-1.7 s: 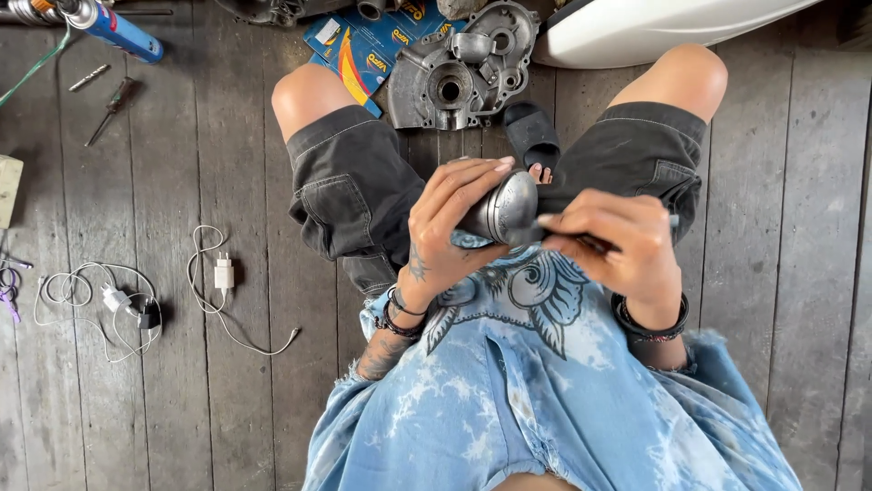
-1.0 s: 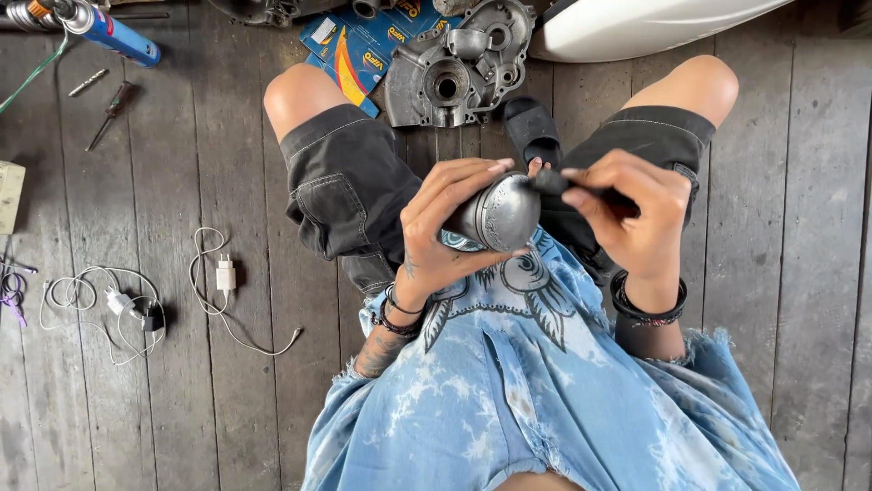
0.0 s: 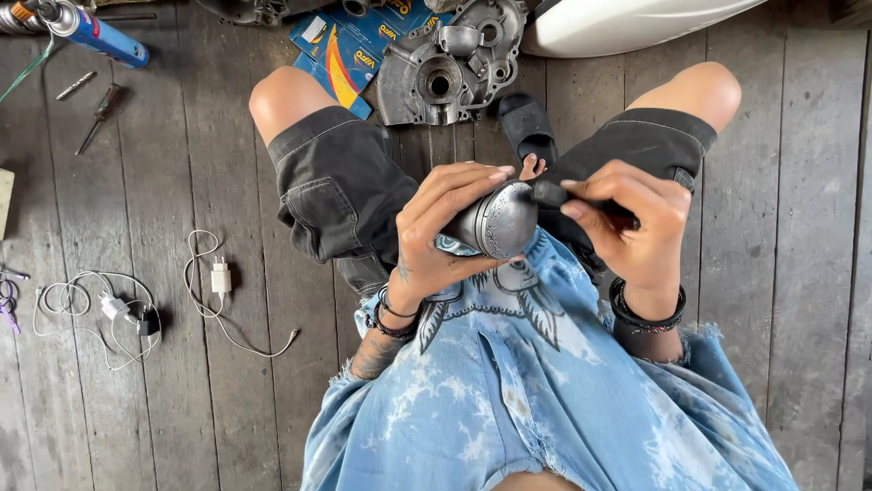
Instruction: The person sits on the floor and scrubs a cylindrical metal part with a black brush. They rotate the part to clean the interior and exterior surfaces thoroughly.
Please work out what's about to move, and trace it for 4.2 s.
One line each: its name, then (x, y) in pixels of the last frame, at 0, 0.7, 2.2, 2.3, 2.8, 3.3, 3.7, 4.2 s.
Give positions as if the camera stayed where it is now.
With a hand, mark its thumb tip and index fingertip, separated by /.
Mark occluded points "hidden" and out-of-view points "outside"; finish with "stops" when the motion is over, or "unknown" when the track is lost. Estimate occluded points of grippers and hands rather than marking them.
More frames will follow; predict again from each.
black scrub brush: (606, 207) (592, 221) (602, 202) (592, 211) (600, 226) (600, 234) (607, 223) (603, 220)
left hand: (530, 252)/(502, 178) (524, 241)/(499, 172) (533, 251)/(505, 176) (529, 247)/(501, 175) (531, 245)/(507, 172) (533, 240)/(507, 171) (534, 254)/(509, 173) (530, 275)/(515, 185)
right hand: (561, 195)/(568, 200) (542, 215)/(557, 220) (560, 187)/(565, 188) (552, 199)/(559, 202) (542, 220)/(552, 220) (537, 233)/(546, 235) (546, 225)/(556, 223) (541, 227)/(549, 227)

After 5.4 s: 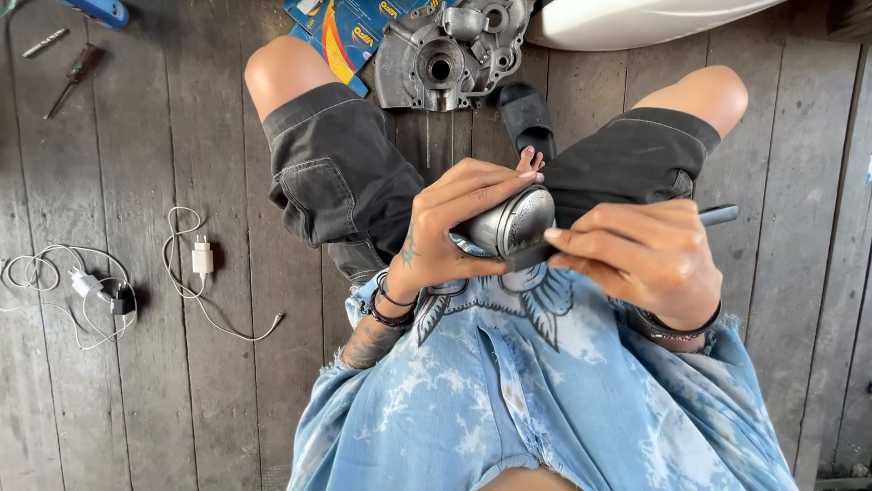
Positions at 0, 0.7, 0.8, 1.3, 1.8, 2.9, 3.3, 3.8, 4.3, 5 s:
silver metal piston: (508, 224) (500, 222) (496, 218) (501, 230) (501, 234) (517, 229) (514, 237) (503, 224) (499, 208) (509, 227)
black scrub brush: (621, 236) (628, 207) (625, 222) (632, 212) (619, 212) (642, 124) (644, 129) (645, 154) (628, 170) (629, 151)
left hand: (514, 268)/(526, 177) (529, 252)/(519, 178) (525, 254)/(510, 172) (529, 274)/(518, 180) (530, 271)/(520, 185) (538, 265)/(539, 186) (535, 275)/(534, 191) (521, 282)/(508, 165) (530, 250)/(506, 159) (541, 270)/(521, 179)
right hand: (548, 260)/(557, 239) (563, 211)/(581, 205) (561, 233)/(577, 223) (579, 206)/(594, 207) (563, 205)/(580, 209) (571, 201)/(559, 192) (580, 200)/(567, 183) (578, 221)/(573, 199) (562, 230)/(547, 209) (574, 199)/(563, 180)

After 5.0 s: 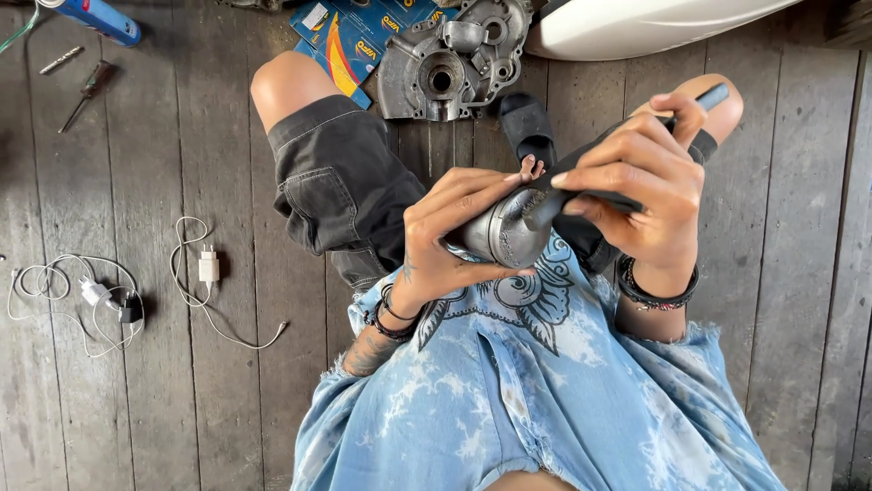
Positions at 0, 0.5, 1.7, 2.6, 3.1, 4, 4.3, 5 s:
silver metal piston: (504, 228) (507, 235) (497, 223) (500, 179) (525, 185) (529, 213) (512, 221) (528, 202)
black scrub brush: (620, 151) (616, 150) (607, 172) (570, 184) (584, 199) (582, 231) (571, 235) (598, 215)
left hand: (537, 270)/(514, 180) (531, 281)/(512, 182) (535, 268)/(513, 173) (493, 197)/(490, 120) (544, 223)/(531, 169) (500, 236)/(559, 116) (503, 170)/(558, 97) (440, 156)/(500, 135)
right hand: (567, 199)/(557, 181) (574, 183)/(562, 165) (548, 210)/(549, 185) (622, 213)/(554, 132) (528, 235)/(547, 159) (514, 257)/(544, 171) (508, 261)/(530, 182) (532, 244)/(548, 165)

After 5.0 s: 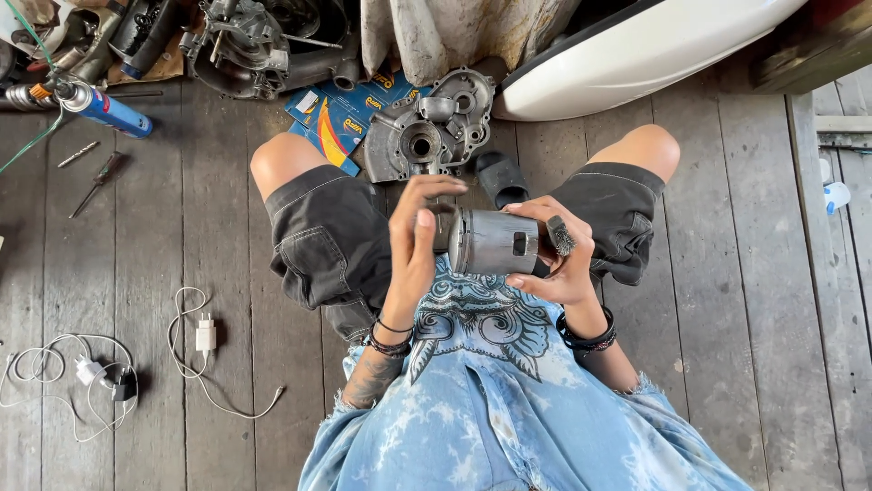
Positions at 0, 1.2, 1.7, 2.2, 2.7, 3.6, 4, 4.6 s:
silver metal piston: (495, 241) (477, 230) (518, 194) (538, 203) (484, 210) (480, 235) stops
black scrub brush: (556, 248) (532, 237) (572, 203) (618, 189) (576, 191) (573, 211) (560, 222) (573, 212)
left hand: (411, 207)/(463, 187) (405, 221)/(457, 151) (428, 233)/(469, 174) (418, 212)/(465, 183) (454, 241)/(468, 196) (487, 305)/(463, 172) (474, 303)/(453, 174) (482, 303)/(454, 177)
right hand: (502, 278)/(509, 209) (477, 261)/(499, 200) (504, 226)/(545, 161) (552, 242)/(568, 155) (593, 225)/(542, 151) (546, 236)/(554, 211) (526, 253)/(540, 231) (540, 235)/(551, 214)

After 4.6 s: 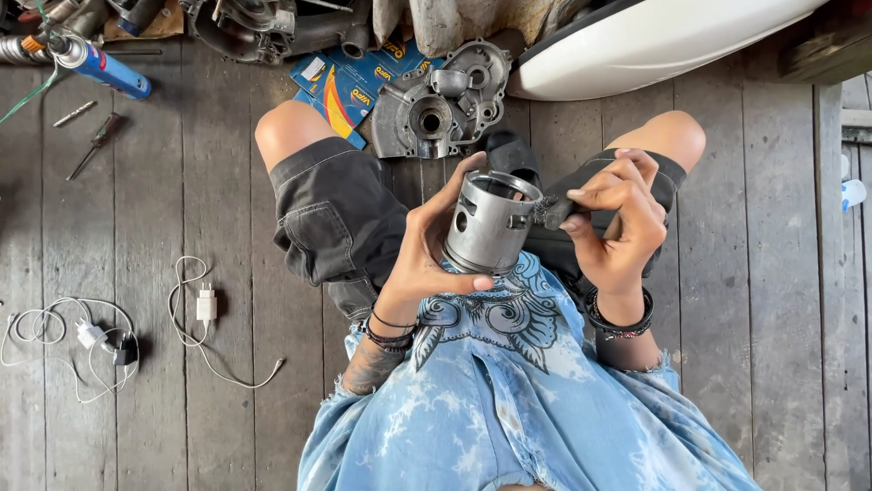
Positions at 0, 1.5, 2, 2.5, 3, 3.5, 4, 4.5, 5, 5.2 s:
silver metal piston: (492, 224) (486, 213) (480, 206) (481, 211) (485, 211) (483, 211) (486, 225) (480, 225) (479, 224) (487, 226)
black scrub brush: (597, 200) (581, 208) (565, 209) (569, 201) (569, 210) (564, 216) (582, 193) (571, 210) (571, 211) (590, 195)
left hand: (495, 291)/(473, 156) (502, 277)/(459, 160) (507, 265)/(452, 150) (503, 270)/(455, 154) (506, 268)/(459, 154) (503, 275)/(458, 160) (485, 288)/(475, 168) (481, 294)/(460, 160) (484, 291)/(459, 159) (492, 295)/(467, 164)
right hand: (561, 222)/(572, 201) (533, 242)/(548, 219) (522, 246)/(540, 220) (537, 235)/(553, 208) (532, 246)/(548, 220) (521, 255)/(539, 230) (564, 225)/(577, 212) (534, 246)/(551, 220) (533, 244)/(547, 220) (550, 228)/(565, 205)

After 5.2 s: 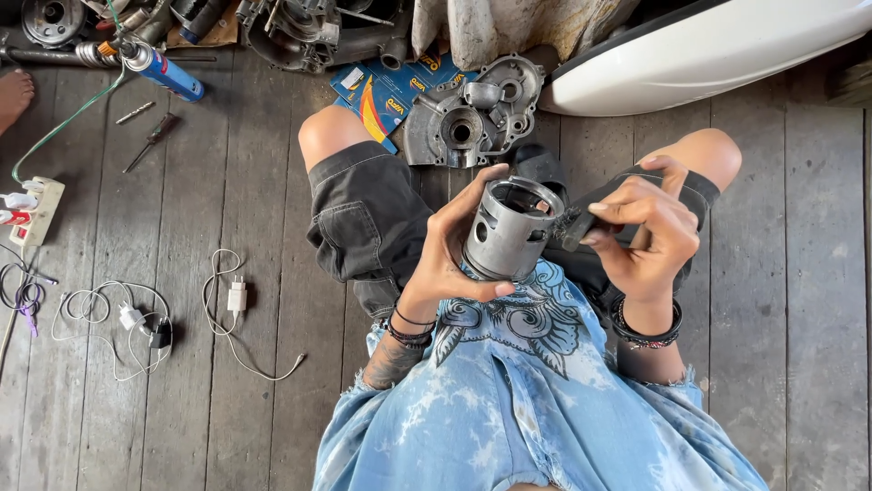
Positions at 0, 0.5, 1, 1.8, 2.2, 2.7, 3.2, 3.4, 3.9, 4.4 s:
silver metal piston: (512, 229) (507, 223) (516, 225) (506, 207) stops
black scrub brush: (616, 203) (596, 215) (618, 196) (590, 209) (583, 211) (584, 210) (596, 204) (588, 210) (589, 214) (581, 216)
left hand: (513, 297)/(496, 169) (512, 288)/(492, 164) (532, 283)/(500, 166) (530, 248)/(489, 162) (529, 245)/(488, 159) (532, 251)/(487, 159) stops
right hand: (575, 234)/(590, 212) (563, 245)/(577, 224) (579, 228)/(599, 207) (544, 236)/(567, 221) (539, 238)/(562, 221) (541, 236)/(564, 220) (554, 224)/(576, 208) (547, 233)/(572, 217) (549, 237)/(573, 221) (539, 242)/(564, 228)

